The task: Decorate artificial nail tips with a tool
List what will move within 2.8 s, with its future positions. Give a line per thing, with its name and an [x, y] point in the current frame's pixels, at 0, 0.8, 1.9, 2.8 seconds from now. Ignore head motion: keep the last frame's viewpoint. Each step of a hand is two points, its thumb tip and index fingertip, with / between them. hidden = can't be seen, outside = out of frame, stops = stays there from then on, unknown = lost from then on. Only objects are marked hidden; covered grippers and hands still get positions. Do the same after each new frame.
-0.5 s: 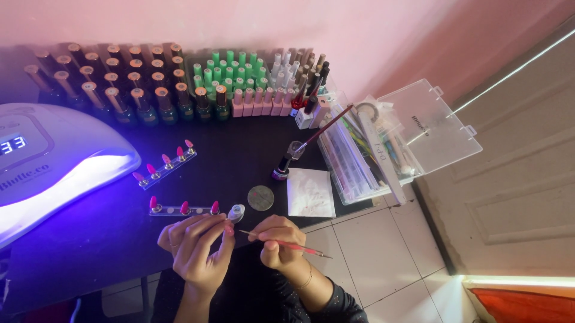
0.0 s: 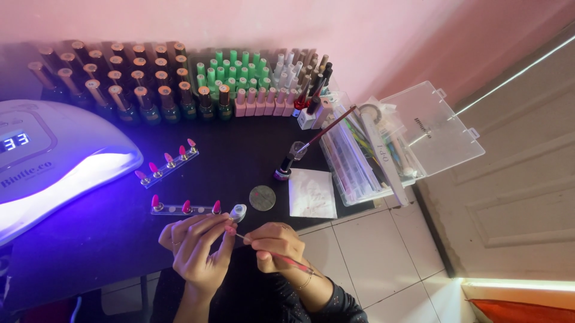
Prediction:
pink-handled dotting tool: [280, 257] [278, 260] [296, 237] [292, 217]
left hand: [234, 220]/[229, 225] [235, 221]/[229, 226] [240, 228]/[236, 232] [243, 230]/[242, 235]
right hand: [262, 253]/[254, 244] [260, 255]/[254, 245] [288, 230]/[275, 226] [277, 210]/[266, 210]

